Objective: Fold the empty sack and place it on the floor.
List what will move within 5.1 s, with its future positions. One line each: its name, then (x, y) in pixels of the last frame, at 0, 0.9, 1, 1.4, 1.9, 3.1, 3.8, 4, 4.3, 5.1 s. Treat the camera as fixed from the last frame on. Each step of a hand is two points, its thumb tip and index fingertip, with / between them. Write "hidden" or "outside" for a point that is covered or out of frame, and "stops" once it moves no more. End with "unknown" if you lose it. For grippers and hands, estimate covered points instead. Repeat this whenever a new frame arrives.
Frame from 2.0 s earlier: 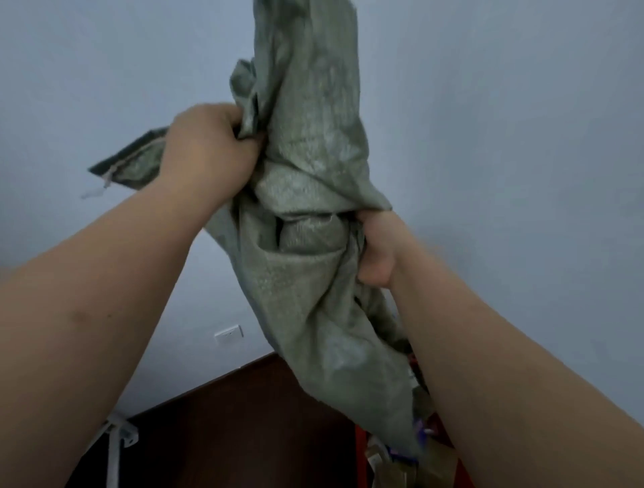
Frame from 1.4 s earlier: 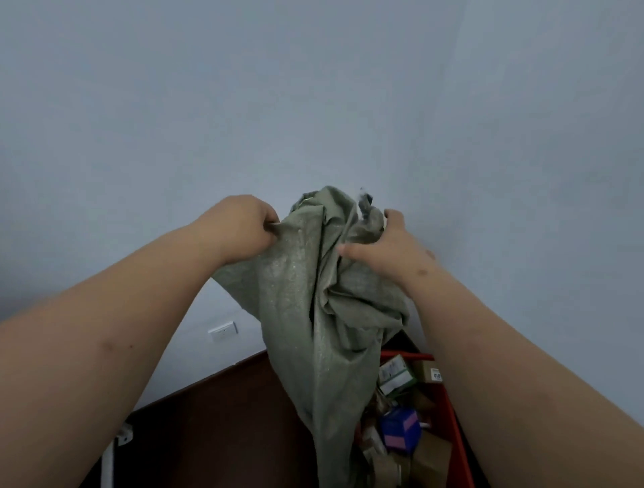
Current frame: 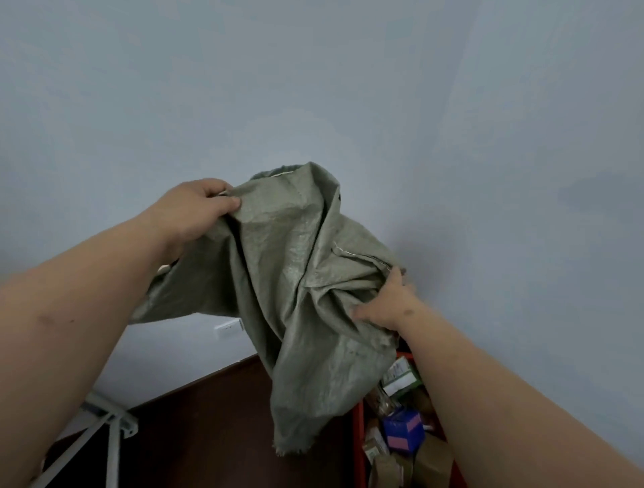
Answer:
green woven sack: (297, 287) (295, 364) (296, 360) (295, 354) (284, 364) (276, 385) (268, 321) (274, 305) (277, 344) (308, 392)
left hand: (240, 202)/(247, 208) (222, 305)/(252, 278) (241, 308)/(287, 275) (232, 301)/(305, 293) (240, 281)/(286, 258) (259, 296)/(256, 327) (238, 226)/(249, 220) (231, 258)/(234, 222) (239, 293)/(248, 273) (289, 290)/(267, 268)
right hand: (344, 310)/(395, 271) (409, 301)/(399, 301) (395, 295)/(386, 296) (370, 272)/(350, 264) (347, 272)/(340, 284) (326, 274)/(341, 274) (292, 270)/(299, 241) (314, 273)/(288, 251) (321, 305)/(302, 289) (295, 349)/(297, 328)

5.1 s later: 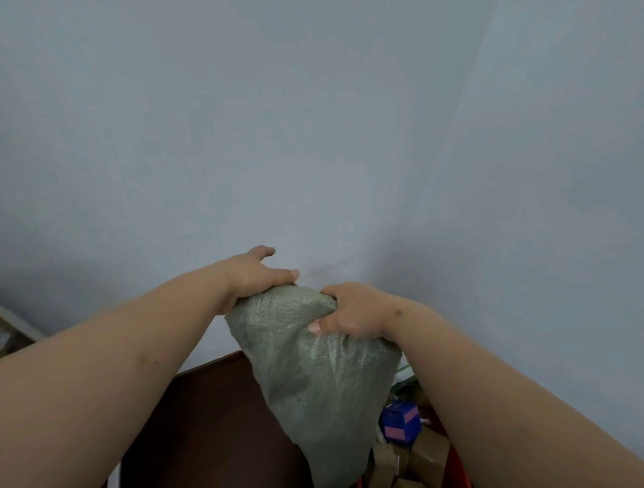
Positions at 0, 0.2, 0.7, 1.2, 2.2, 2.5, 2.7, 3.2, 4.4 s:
green woven sack: (317, 367) (326, 366) (326, 350) (311, 352) (323, 360) (331, 370) (339, 360) (329, 389) (313, 350)
left hand: (302, 271)/(280, 251) (294, 319)/(301, 291) (292, 281)/(285, 293) (273, 265)/(268, 263) (271, 277)/(267, 289) (270, 288)/(267, 274) (292, 335)/(290, 277) (273, 351)/(289, 331) (303, 296)/(288, 332)
right hand: (306, 326)/(308, 308) (319, 326)/(314, 314) (329, 311)/(329, 305) (305, 346)/(320, 293) (325, 364)/(320, 295) (333, 343)/(317, 321) (340, 327)/(327, 312) (314, 344)/(317, 297) (345, 290)/(330, 316)

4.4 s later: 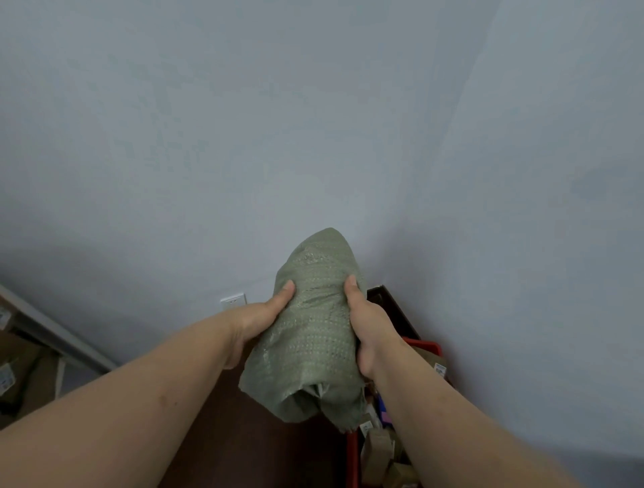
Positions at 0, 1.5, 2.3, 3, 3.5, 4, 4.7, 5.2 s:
green woven sack: (312, 332) (299, 302) (304, 307) (306, 312) (314, 282) (304, 295) (304, 295) (309, 285)
left hand: (302, 278)/(287, 315) (294, 257)/(303, 277) (286, 248)/(291, 278) (304, 279)/(311, 296) (321, 258)/(322, 266) (296, 260)/(306, 272) (311, 261)/(276, 265) (301, 243)/(307, 249)
right hand: (345, 274)/(329, 300) (315, 277)/(301, 278) (319, 269)/(329, 261) (321, 272)/(331, 264) (324, 258)/(336, 255) (325, 263)/(323, 276) (314, 286)/(322, 267) (325, 268)/(310, 257)

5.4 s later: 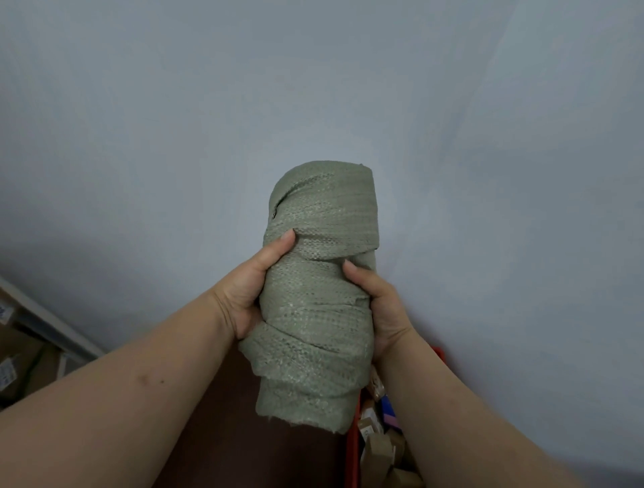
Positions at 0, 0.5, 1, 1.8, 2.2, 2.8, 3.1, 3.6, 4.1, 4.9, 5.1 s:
green woven sack: (317, 292) (320, 283) (337, 285) (336, 275) (295, 277) (301, 264) (308, 271) (290, 331) (291, 358) (279, 344) (278, 343)
left hand: (307, 237)/(323, 257) (300, 236)/(326, 246) (304, 246)/(282, 259) (271, 277)/(270, 301) (227, 258)/(256, 274) (242, 246)/(253, 256) (261, 252)/(256, 251) (256, 321)/(261, 312) (269, 344)/(269, 353) (258, 349)/(250, 339) (256, 346)/(250, 336)
right hand: (335, 268)/(316, 257) (335, 261)/(333, 256) (344, 264)/(369, 255) (347, 255)/(363, 271) (297, 263)/(294, 279) (299, 259)/(306, 268) (313, 266)/(316, 274) (297, 324)/(300, 330) (294, 349)/(296, 360) (282, 341)/(300, 347) (284, 341)/(298, 342)

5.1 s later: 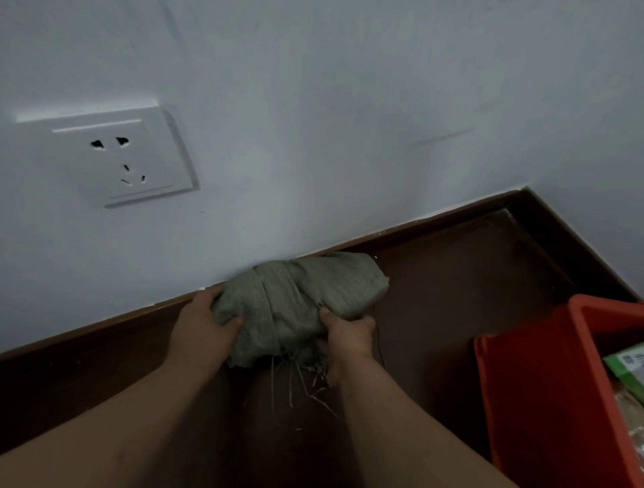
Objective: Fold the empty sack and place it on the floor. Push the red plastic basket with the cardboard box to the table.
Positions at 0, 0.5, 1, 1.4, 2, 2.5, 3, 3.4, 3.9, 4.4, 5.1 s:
left hand: (241, 322)/(224, 293) (266, 303)/(226, 267) (350, 318)/(309, 272) (515, 401)/(416, 303) unknown
right hand: (319, 307)/(351, 307) (345, 315)/(367, 317) (454, 351)/(439, 350) outside unknown

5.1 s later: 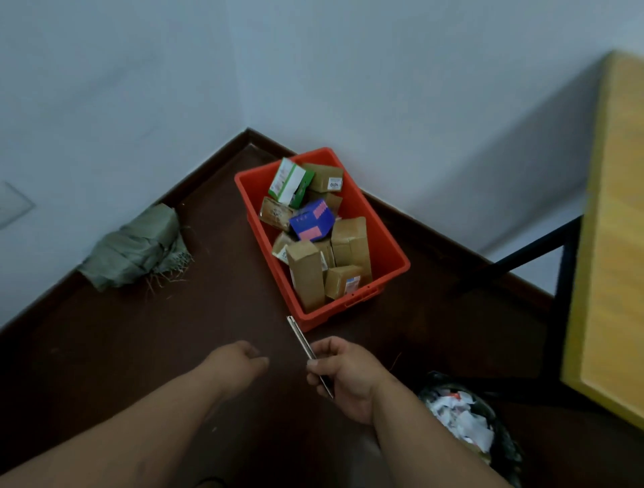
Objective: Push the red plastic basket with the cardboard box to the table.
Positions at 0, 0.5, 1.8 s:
slim silver utility knife: (311, 357) (396, 288) outside
left hand: (267, 358)/(258, 356) (302, 289)/(284, 285) (609, 282)/(560, 275)
right hand: (309, 370)/(305, 354) (397, 308)/(373, 280) outside

